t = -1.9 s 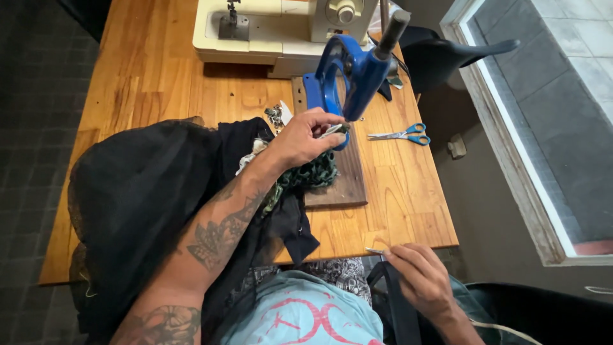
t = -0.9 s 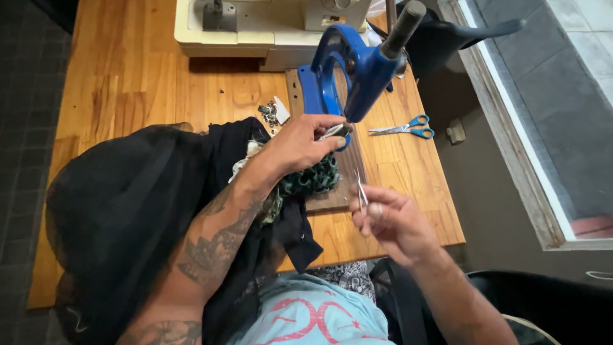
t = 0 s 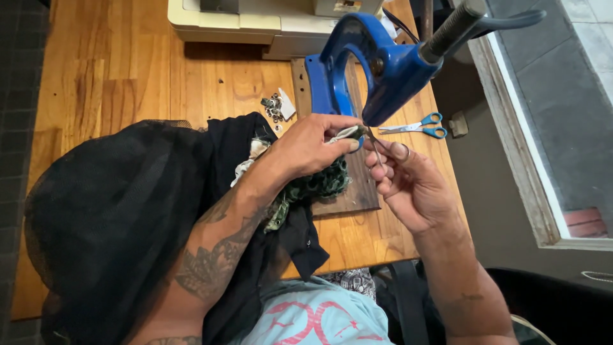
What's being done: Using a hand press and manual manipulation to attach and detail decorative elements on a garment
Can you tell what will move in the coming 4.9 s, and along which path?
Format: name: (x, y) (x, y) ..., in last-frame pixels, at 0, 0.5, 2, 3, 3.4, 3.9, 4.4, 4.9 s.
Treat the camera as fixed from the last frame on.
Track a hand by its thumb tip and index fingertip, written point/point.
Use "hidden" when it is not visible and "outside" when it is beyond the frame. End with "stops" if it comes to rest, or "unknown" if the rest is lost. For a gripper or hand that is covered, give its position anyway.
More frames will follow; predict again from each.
small silver scissors: (377, 147) (382, 140) (366, 155) (364, 150) (357, 153) (377, 157) (375, 142) (333, 222)
right hand: (397, 147)/(373, 145) (407, 132)/(379, 138) (368, 168)/(364, 149) (360, 167)/(362, 145) (354, 166)/(360, 147) (399, 167)/(372, 153) (401, 145)/(369, 141) (342, 245)/(335, 224)

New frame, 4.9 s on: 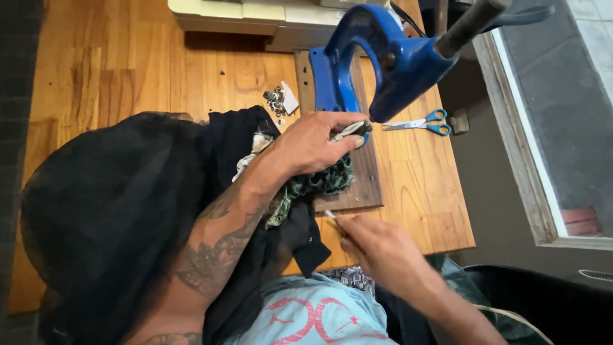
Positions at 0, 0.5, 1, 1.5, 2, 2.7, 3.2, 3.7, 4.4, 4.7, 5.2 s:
small silver scissors: (334, 218) (334, 228) (341, 230) stops
left hand: (360, 139)/(371, 119) (360, 141)/(367, 121) (360, 144)/(374, 121) (365, 132)/(377, 120) (367, 126)/(371, 127) (368, 130)/(367, 127) (364, 126)/(368, 128) (359, 121)/(368, 118) (359, 123)/(360, 123) stops
right hand: (343, 242)/(336, 221) (368, 238)/(336, 224) (372, 131)/(369, 131) (377, 136)/(369, 132) (378, 136)/(369, 133) (379, 138)/(369, 134) (367, 137)/(368, 134) (372, 139)/(368, 138) (377, 128)/(371, 129) (376, 127)/(370, 131) (376, 123)/(379, 129)

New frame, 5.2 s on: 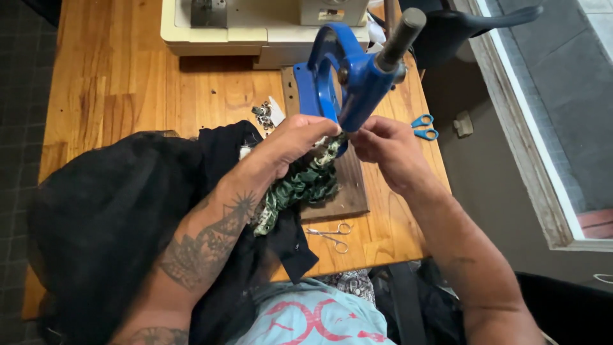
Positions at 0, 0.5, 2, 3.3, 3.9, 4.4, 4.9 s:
green and white ruffled fabric: (304, 180) (303, 180) (298, 185) (304, 195) (299, 197) (296, 198) (299, 191)
hand press lever with blue grip: (391, 16) (391, 16) (391, 16) (391, 16) (391, 16) (400, 11) (466, 63)
left hand: (340, 130)/(341, 136) (346, 128)/(340, 136) (339, 132)/(342, 135) (345, 145)/(339, 137) (341, 152)/(338, 137) stops
right hand: (355, 131)/(358, 136) (343, 133)/(360, 136) (344, 138)/(350, 132) (351, 142)/(346, 142) (409, 77)/(393, 86) outside unknown

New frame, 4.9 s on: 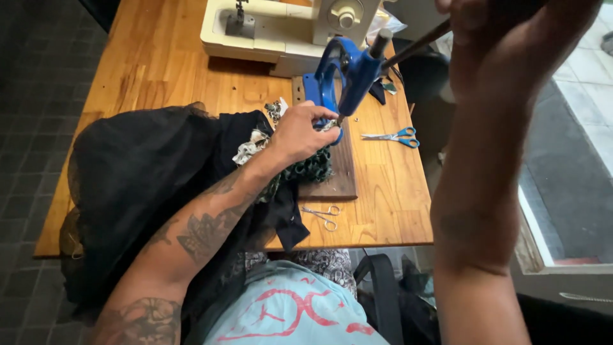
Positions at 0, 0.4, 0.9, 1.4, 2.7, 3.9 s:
green and white ruffled fabric: (301, 166) (313, 160) (316, 151) (315, 148) (320, 148) (290, 155)
hand press lever with blue grip: (417, 25) (469, 40) (494, 77) (472, 95) outside outside
left hand: (338, 133)/(337, 118) (325, 136)/(321, 117) (331, 164)/(320, 136) (329, 160)/(314, 147) (332, 148)/(328, 118) (293, 136)/(290, 137)

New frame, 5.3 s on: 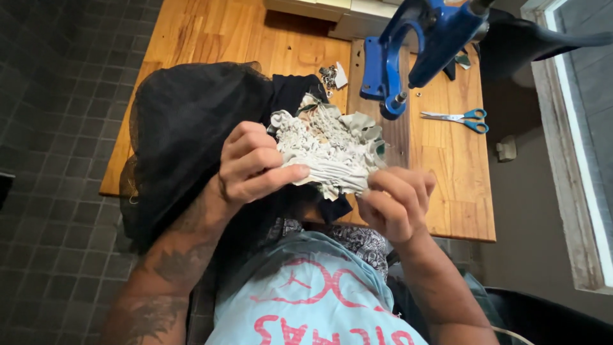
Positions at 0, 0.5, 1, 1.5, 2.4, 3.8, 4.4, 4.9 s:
small silver scissors: hidden hidden hidden hidden hidden (376, 207) (371, 235) (365, 208)
green and white ruffled fabric: (328, 149) (325, 148) (326, 149) (331, 146) (332, 142) stops
left hand: (296, 173)/(307, 170) (312, 170)/(298, 164) (324, 184)/(330, 159) (320, 174)/(319, 185) (321, 162)/(308, 157) (336, 171)/(328, 143) (338, 177)/(339, 149) (337, 190)/(346, 153)
right hand: (353, 189)/(365, 191) (349, 177)/(355, 175) (335, 181)/(344, 174) (357, 187)/(349, 192) (344, 184)/(342, 180) (391, 231)/(379, 215) (371, 249)/(366, 227) (375, 226)/(361, 207)

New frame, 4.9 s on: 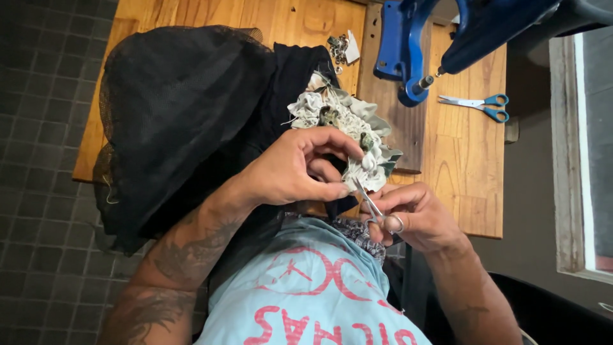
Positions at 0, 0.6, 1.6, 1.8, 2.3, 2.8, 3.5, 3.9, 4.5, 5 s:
left hand: (348, 192)/(359, 149) (351, 191)/(363, 149) (354, 192)/(365, 151) (354, 192)/(365, 152) (353, 195)/(365, 152) (353, 195)/(364, 154) (353, 200)/(369, 161) (351, 194)/(366, 153) (356, 171)/(372, 138) (366, 170)/(369, 139)
right hand: (386, 230)/(371, 208) (388, 230)/(373, 209) (391, 226)/(377, 206) (392, 227)/(377, 207) (388, 231)/(377, 208) (387, 231)/(375, 207) (377, 224)/(369, 203) (373, 221)/(379, 199) (357, 175)/(368, 167) (365, 173)/(366, 171)

